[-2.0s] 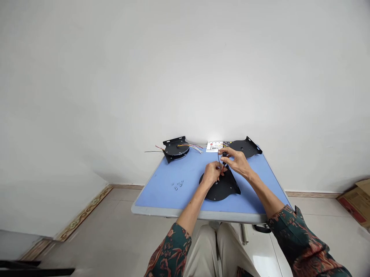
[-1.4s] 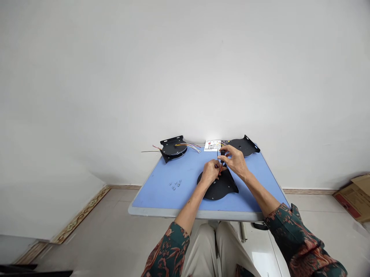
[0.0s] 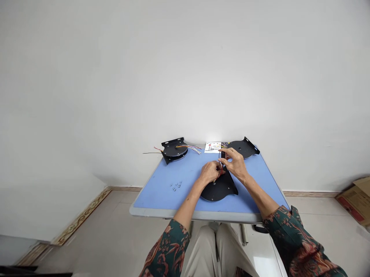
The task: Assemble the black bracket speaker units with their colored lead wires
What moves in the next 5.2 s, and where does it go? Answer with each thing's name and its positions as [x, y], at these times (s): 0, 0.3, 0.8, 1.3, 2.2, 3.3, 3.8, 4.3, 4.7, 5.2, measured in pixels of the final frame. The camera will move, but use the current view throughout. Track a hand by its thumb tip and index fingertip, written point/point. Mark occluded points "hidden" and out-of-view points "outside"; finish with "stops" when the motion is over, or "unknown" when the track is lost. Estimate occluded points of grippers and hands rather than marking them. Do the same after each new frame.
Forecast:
black-handled screwdriver: [223, 158] [224, 159] [235, 151] [203, 161] [206, 160] [204, 161] [206, 161] [208, 159] stops
left hand: [224, 172]/[222, 171] [223, 173]/[223, 172] [190, 171]/[193, 172] [177, 181]/[179, 177] [203, 175]/[207, 171] [206, 172]/[207, 169] [208, 167]/[211, 169] stops
right hand: [219, 157]/[217, 152] [226, 157]/[221, 149] [237, 148]/[240, 140] [203, 159]/[201, 154] [206, 157]/[205, 152] [204, 158]/[201, 156] [203, 158]/[200, 155] [208, 155]/[206, 153] stops

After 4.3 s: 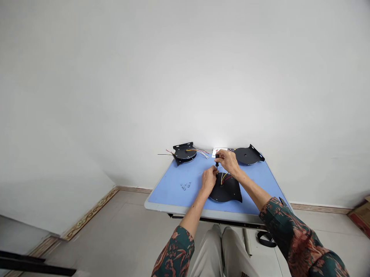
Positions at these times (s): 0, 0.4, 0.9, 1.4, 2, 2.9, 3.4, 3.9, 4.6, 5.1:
black-handled screwdriver: [217, 163] [217, 163] [217, 163] [219, 163] [217, 161] [267, 188] stops
black round bracket plate: [224, 187] [224, 187] [224, 186] [224, 186] [223, 187] [223, 187] [223, 187] [224, 187] [225, 183] [227, 178]
left hand: [216, 172]/[218, 173] [216, 171]/[219, 173] [218, 171]/[218, 173] [219, 171]/[218, 173] [217, 173]/[219, 174] [177, 183]/[178, 185] [180, 186]/[182, 186] [195, 187]/[197, 183] [211, 181]/[208, 174] [213, 184]/[208, 177]
right hand: [217, 159]/[215, 157] [215, 158]/[213, 155] [216, 158]/[214, 157] [217, 159]/[214, 157] [221, 157]/[216, 153] [271, 193]/[271, 189] [246, 189]/[247, 195] [243, 192]/[240, 197] [244, 190]/[241, 196] [242, 189]/[243, 193]

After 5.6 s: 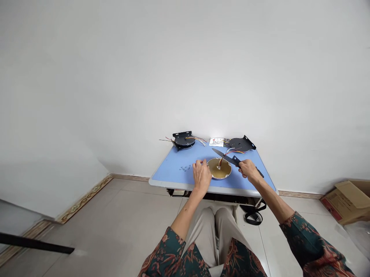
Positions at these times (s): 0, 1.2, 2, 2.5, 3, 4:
black round bracket plate: [226, 157] [229, 160] [217, 162] [237, 138] stops
gold disc with colored wires: [219, 168] [219, 170] [218, 171] [236, 147] stops
left hand: [209, 166]/[209, 160] [214, 156]/[215, 161] [214, 167]/[212, 167] [233, 142]/[230, 141] [234, 144]/[231, 143] [189, 142]/[187, 142]
right hand: [237, 164]/[237, 167] [242, 168]/[242, 171] [233, 169]/[229, 171] [250, 145]/[246, 146] [250, 146]/[246, 147] [222, 149]/[220, 148]

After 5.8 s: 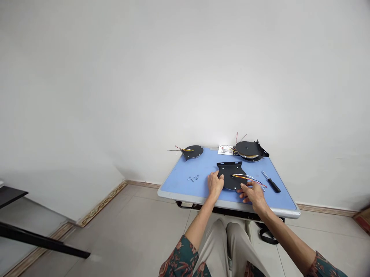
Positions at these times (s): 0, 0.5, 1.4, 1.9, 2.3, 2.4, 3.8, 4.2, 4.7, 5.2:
black-handled screwdriver: [272, 183] [272, 183] [266, 177] [272, 178] [276, 179] [276, 180] [245, 159] stops
left hand: [221, 176]/[219, 171] [220, 175]/[219, 170] [240, 188]/[229, 175] [230, 188]/[232, 182] [232, 190]/[231, 188] [232, 191]/[232, 188] [236, 169]/[240, 169] [236, 169]/[241, 169] [239, 169]/[243, 170] [241, 168]/[241, 171]
right hand: [239, 184]/[245, 184] [244, 192]/[245, 194] [267, 176]/[267, 176] [270, 175]/[275, 178] [277, 170]/[279, 176] [276, 171]/[278, 177] [243, 158]/[244, 155] stops

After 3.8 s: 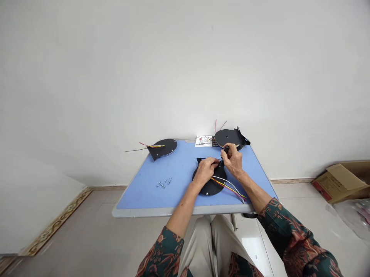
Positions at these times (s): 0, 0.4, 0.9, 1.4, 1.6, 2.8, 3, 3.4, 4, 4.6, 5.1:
black-handled screwdriver: [225, 153] [222, 154] [223, 153] [223, 153] [223, 155] [222, 153] [223, 152] [221, 155] [229, 147] [219, 152] [205, 151]
left hand: [216, 164]/[221, 163] [216, 164]/[222, 163] [219, 163]/[224, 164] [222, 162]/[222, 165] [223, 162]/[221, 166] [220, 162]/[220, 165] [220, 163]/[221, 165] [219, 163]/[219, 165] [220, 165]/[220, 165] [165, 175]/[171, 175] [166, 173]/[171, 174]
right hand: [223, 151]/[224, 148] [219, 153]/[220, 150] [221, 152]/[221, 151] [220, 151]/[221, 148] [222, 151]/[219, 150] [219, 151]/[216, 145] [221, 151]/[217, 143] [218, 153]/[217, 147] [228, 146]/[230, 138] [220, 149]/[222, 142] [204, 149]/[205, 142]

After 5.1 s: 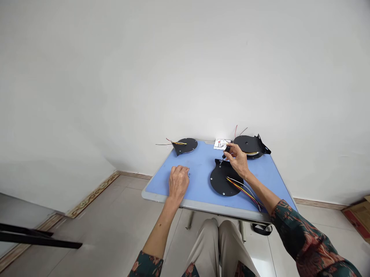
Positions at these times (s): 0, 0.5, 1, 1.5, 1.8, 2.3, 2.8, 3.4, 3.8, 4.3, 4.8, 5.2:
left hand: [187, 169]/[191, 171] [212, 160]/[215, 158] [215, 164]/[218, 164] [215, 165]/[218, 164] [215, 165]/[219, 165] [217, 165]/[221, 163] [220, 165]/[224, 164] [220, 166]/[226, 163] [223, 166]/[228, 165] stops

